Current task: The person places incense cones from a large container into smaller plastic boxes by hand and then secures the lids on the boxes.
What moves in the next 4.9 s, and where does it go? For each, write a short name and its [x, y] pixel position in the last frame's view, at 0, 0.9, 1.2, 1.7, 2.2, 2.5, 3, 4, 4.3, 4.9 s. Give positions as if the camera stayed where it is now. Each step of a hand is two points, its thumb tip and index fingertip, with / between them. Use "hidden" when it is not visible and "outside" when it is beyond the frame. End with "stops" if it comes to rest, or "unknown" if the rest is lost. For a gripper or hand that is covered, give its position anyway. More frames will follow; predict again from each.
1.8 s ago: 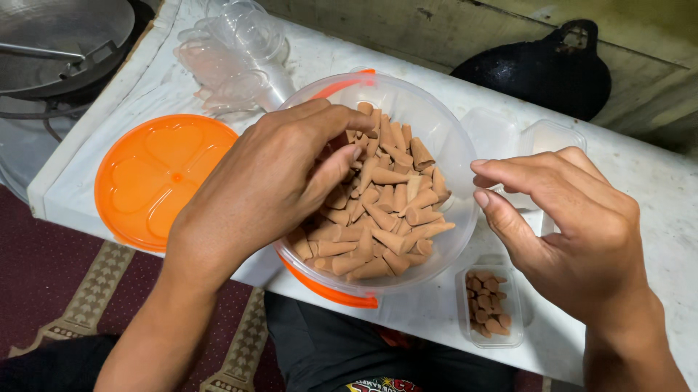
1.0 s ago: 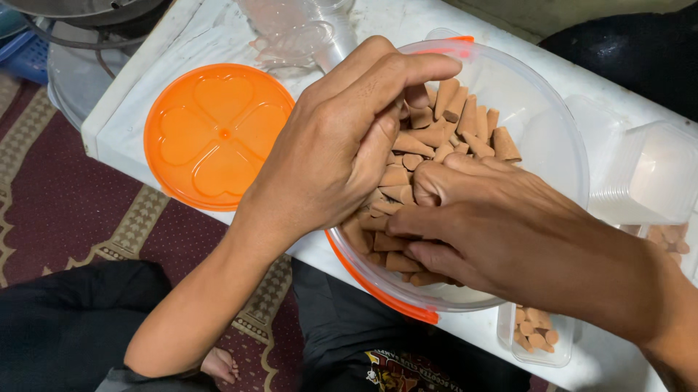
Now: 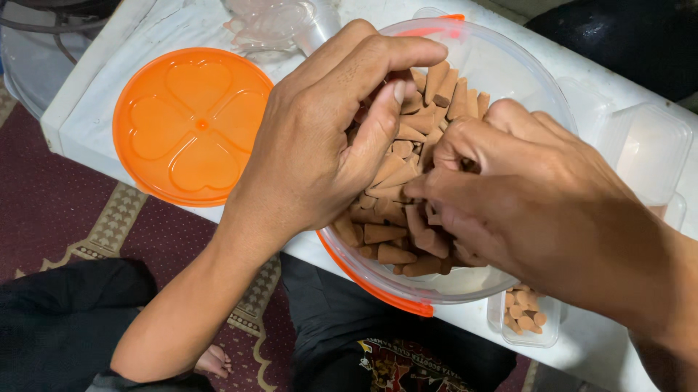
small clear plastic box of incense cones: [525, 310] [525, 310] [525, 310] [544, 299] [541, 297] [543, 298] [543, 296] [549, 300] stops
brown incense cone: hidden [644, 298] [639, 294] [563, 314] [556, 338] [545, 333] [537, 328] [585, 300] [567, 286] [559, 281]
left hand: [388, 86]/[434, 58] [591, 264]/[667, 246] [629, 354]/outside [542, 277]/[551, 246] [534, 279]/[549, 253] [535, 279]/[551, 255] [532, 277]/[548, 253] [550, 292]/[558, 284] [550, 289]/[550, 281] [539, 282]/[548, 266]
right hand: [439, 193]/[428, 201] [625, 301]/[639, 270] [613, 299]/[645, 289] [559, 319]/[580, 313] [555, 340]/[567, 342] [539, 335]/[552, 339] [541, 342]/[531, 332] [589, 307]/[598, 311] [564, 287]/[570, 288] [558, 286]/[558, 286]

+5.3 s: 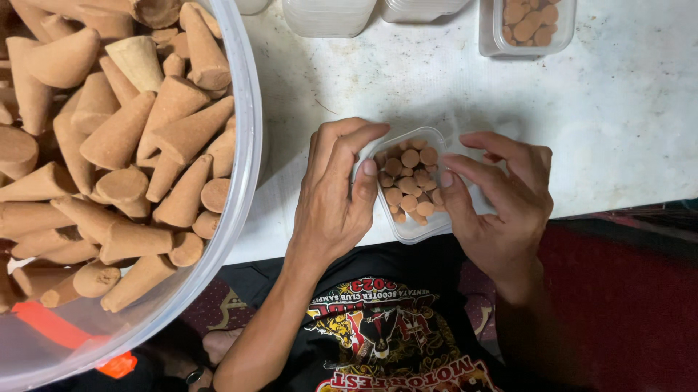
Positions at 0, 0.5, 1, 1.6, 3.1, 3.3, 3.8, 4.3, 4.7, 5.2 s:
small clear plastic box of incense cones: [413, 184] [413, 186] [414, 183] [408, 191] [408, 191] [408, 191] [408, 191] [399, 196] [400, 199] [395, 200]
brown incense cone: hidden hidden hidden hidden [334, 152] [394, 164] [449, 176] [445, 206] [433, 180] [382, 167]
left hand: [367, 160]/[384, 131] [371, 160]/[382, 129] [371, 158]/[380, 126] outside [301, 219]/[233, 175] [448, 236]/[460, 205] [376, 191]/[357, 145] [371, 187]/[371, 147] [389, 199]/[374, 149] [368, 195]/[372, 153]
right hand: [447, 164]/[444, 159] [437, 186]/[432, 174] [407, 187]/[395, 170] [387, 216]/[372, 210] [379, 178]/[397, 162] [459, 215]/[524, 130] [442, 187]/[455, 160] [450, 208]/[458, 186] [428, 185]/[453, 167] [381, 178]/[386, 167]

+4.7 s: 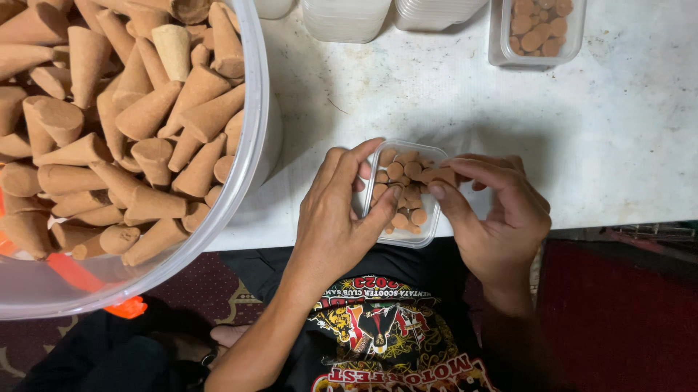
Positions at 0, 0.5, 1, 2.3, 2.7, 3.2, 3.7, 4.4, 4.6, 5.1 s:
small clear plastic box of incense cones: [404, 193] [399, 193] [399, 192] [406, 194] [406, 193] [408, 191] [406, 202] [416, 177] [415, 175] [422, 176]
brown incense cone: [437, 176] [388, 161] [389, 161] hidden hidden hidden hidden hidden hidden hidden
left hand: [393, 192]/[382, 143] [372, 186]/[379, 147] [371, 188]/[378, 147] [386, 169]/[390, 145] [390, 159]/[402, 143] [378, 188]/[398, 136] [365, 211]/[368, 169] [387, 172]/[397, 134] [381, 179]/[398, 136] [399, 178]/[405, 140]
right hand: [432, 182]/[457, 164] [386, 171]/[391, 161] [397, 172]/[388, 165] [429, 185]/[406, 166] [420, 174]/[402, 161] [414, 165]/[397, 158] [440, 190]/[429, 183] [439, 188]/[411, 176] [442, 189]/[411, 176] [450, 190]/[425, 176]

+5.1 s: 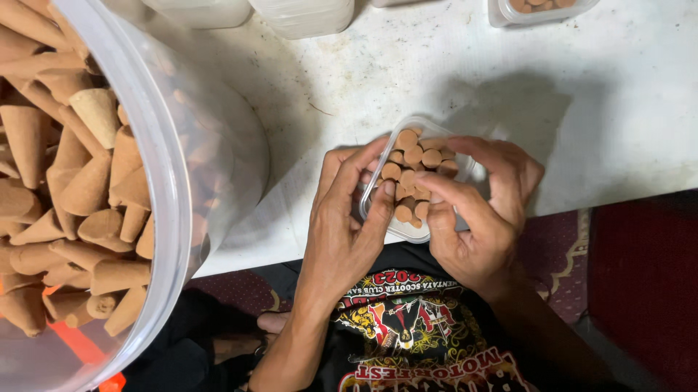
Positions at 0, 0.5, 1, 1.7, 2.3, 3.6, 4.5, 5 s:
left hand: [387, 187]/[390, 141] [404, 203]/[382, 138] [415, 202]/[398, 132] [388, 198]/[381, 137] [345, 154]/[316, 203] [301, 160]/[275, 98] [421, 311]/[377, 98] [370, 182]/[353, 105]
right hand: [450, 189]/[418, 178] [467, 176]/[454, 171] [438, 209]/[444, 138] [423, 201]/[430, 192] [522, 153]/[522, 189] [555, 110]/[577, 36] [522, 199]/[534, 33] [459, 137]/[453, 87]

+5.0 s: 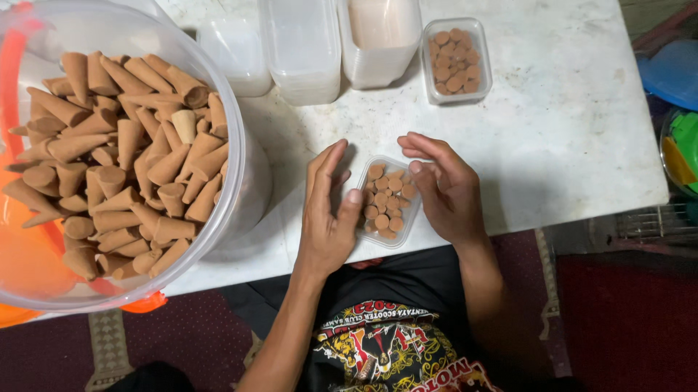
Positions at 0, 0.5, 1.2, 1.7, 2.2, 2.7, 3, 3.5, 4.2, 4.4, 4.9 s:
small clear plastic box of incense cones: [388, 201] [378, 196] [363, 207] stops
left hand: [353, 190]/[342, 143] [361, 184]/[360, 171] [313, 259]/[315, 223] outside outside [10, 167]/[23, 122] [7, 172]/[7, 123] [2, 175]/outside outside outside outside
right hand: [415, 166]/[409, 135] [417, 190]/[418, 172] [389, 165]/[386, 143] [133, 151]/[111, 140] [166, 87]/[155, 84] [196, 141]/[211, 145] [149, 151]/[139, 163] [156, 171]/[149, 142] [156, 233]/[152, 220] [159, 175]/[177, 173] [158, 213]/[176, 217]

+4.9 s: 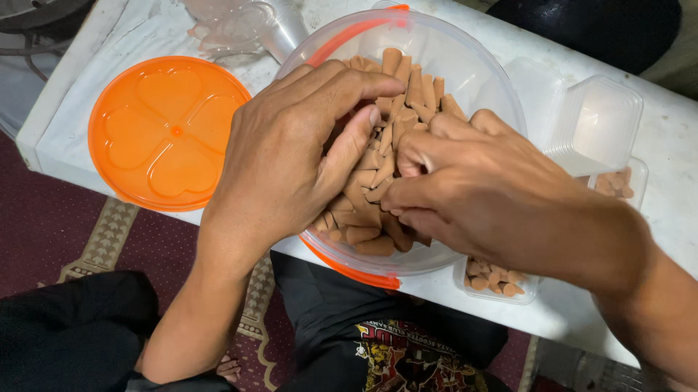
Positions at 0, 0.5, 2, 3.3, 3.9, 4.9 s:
small clear plastic box of incense cones: [496, 273] hidden [513, 272] stops
left hand: [372, 107]/[396, 91] [595, 273]/[620, 279] [516, 269]/[527, 266] [507, 274]/[539, 265] [512, 273]/[535, 262] [498, 263]/[503, 233]
right hand: [410, 211]/[417, 220] [598, 268]/[580, 236] [542, 277]/[552, 272] [556, 286]/[549, 274] [557, 290]/[547, 270] [543, 294]/[543, 294]

